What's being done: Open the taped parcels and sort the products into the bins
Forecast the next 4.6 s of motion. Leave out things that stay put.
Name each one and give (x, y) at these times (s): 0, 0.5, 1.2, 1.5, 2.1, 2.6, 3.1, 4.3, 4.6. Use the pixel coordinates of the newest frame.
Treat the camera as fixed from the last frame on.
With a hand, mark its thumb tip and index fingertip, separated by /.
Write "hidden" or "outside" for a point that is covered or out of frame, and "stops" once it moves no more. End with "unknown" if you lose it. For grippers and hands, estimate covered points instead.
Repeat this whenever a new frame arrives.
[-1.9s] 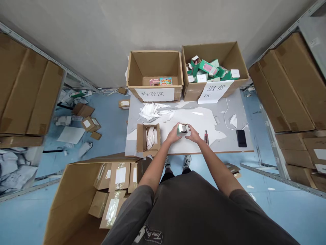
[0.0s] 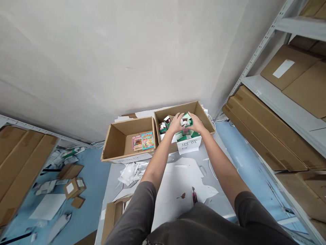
open small cardboard box with white packing paper: (116, 216) (116, 216) (116, 216) (126, 226) (134, 212) (144, 202) (209, 206) outside outside
left hand: (184, 128)/(184, 114) (170, 142)/(170, 128) (99, 238)/(98, 217) outside/(118, 232) outside outside/(132, 244) outside outside outside
right hand: (187, 128)/(187, 113) (183, 138)/(183, 125) (114, 225)/(111, 208) (126, 239)/(124, 221) (137, 243)/(136, 235) (146, 244)/(146, 237) outside outside outside

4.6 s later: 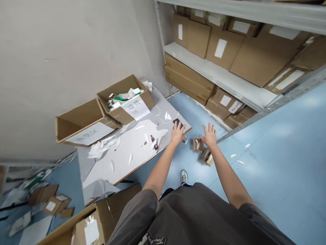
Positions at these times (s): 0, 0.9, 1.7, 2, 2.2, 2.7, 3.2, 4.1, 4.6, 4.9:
long taped parcel with white labels: outside outside outside outside outside outside outside outside outside (103, 234)
left hand: (184, 135)/(185, 125) outside outside outside outside outside outside outside outside outside
right hand: (200, 135)/(202, 126) (79, 203)/(68, 193) outside outside outside outside outside outside outside (105, 221)/(92, 227)

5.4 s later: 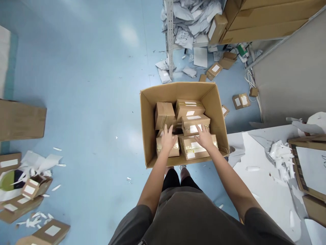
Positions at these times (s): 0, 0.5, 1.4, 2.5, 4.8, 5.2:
large brown parcel with square white label: (165, 115) (164, 112) (164, 113) (163, 142) (156, 148) (156, 148)
flat brown parcel with white label: (196, 125) (196, 125) (196, 125) (196, 125) (195, 119) (195, 111)
left hand: (176, 136)/(172, 126) (162, 120)/(160, 111) (161, 119)/(159, 113) (160, 161)/(156, 151) (191, 127)/(184, 118) (193, 122)/(182, 112)
right hand: (196, 136)/(196, 125) (175, 118)/(175, 109) (169, 118)/(169, 114) (174, 159)/(171, 152) (199, 123)/(203, 117) (203, 117)/(204, 115)

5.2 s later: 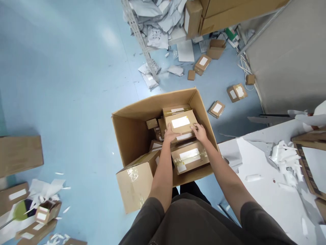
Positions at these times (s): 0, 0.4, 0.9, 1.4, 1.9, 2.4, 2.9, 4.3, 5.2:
large brown parcel with square white label: (138, 182) (138, 182) (138, 182) (138, 182) (138, 182) (138, 182) (138, 182) (145, 182) (190, 133)
flat brown parcel with white label: (181, 125) (184, 133) (185, 135) (184, 135) (184, 135) (184, 135) (184, 135) (184, 135) hidden
brown parcel with yellow tape across its label: (177, 111) (177, 111) (177, 111) (178, 114) (175, 115) (175, 114) (180, 117) (178, 113) (178, 113)
left hand: (181, 135)/(169, 124) (181, 145)/(167, 134) (178, 134)/(168, 126) (174, 123)/(170, 116) (168, 121)/(165, 118) unknown
right hand: (192, 128)/(193, 125) (195, 140)/(198, 130) (192, 134)/(195, 124) (187, 119)/(191, 113) (185, 119)/(188, 113) (188, 119)/(193, 109) (193, 123)/(197, 117) (150, 174)/(153, 158) (175, 145)/(174, 133)

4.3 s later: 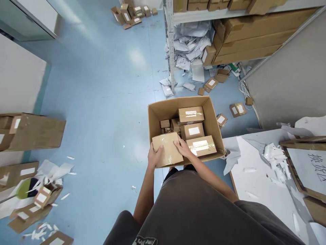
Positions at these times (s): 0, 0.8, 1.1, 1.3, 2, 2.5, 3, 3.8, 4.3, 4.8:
large brown parcel with square white label: (168, 149) (201, 124) (198, 126) stops
left hand: (161, 146)/(156, 141) (185, 123)/(182, 123) unknown
right hand: (174, 142)/(175, 134) (191, 128)/(191, 120) (193, 138)/(191, 130) (197, 137)/(196, 130) (184, 125)/(186, 117) (173, 123)/(175, 115) (176, 121)/(175, 113) (177, 116)/(176, 107) (177, 119)/(176, 109) (173, 122)/(173, 111)

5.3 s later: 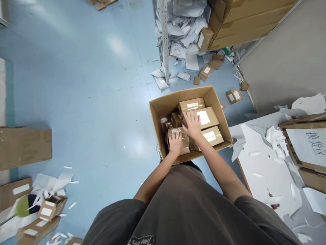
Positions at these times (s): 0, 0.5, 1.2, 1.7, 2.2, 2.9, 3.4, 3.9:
small brown parcel with glossy tape: (178, 138) (181, 146) (185, 142) (208, 138) (209, 142) (215, 139) stops
brown parcel with shiny tape strip: (183, 150) (183, 150) (183, 150) (183, 150) (183, 150) (179, 146) (178, 141) (176, 134)
left hand: (180, 143)/(183, 131) (188, 155)/(188, 139) (187, 153)/(186, 135) (203, 140)/(194, 129) (203, 144)/(194, 137) (178, 159)/(171, 144) (177, 153)/(171, 140) (175, 143)/(167, 132)
right hand: (184, 126)/(184, 112) (188, 127)/(190, 113) (202, 123)/(207, 110) (217, 123)/(225, 108) (214, 128)/(220, 114) (188, 146)/(187, 136) (186, 150)/(183, 139) (183, 139)/(182, 131)

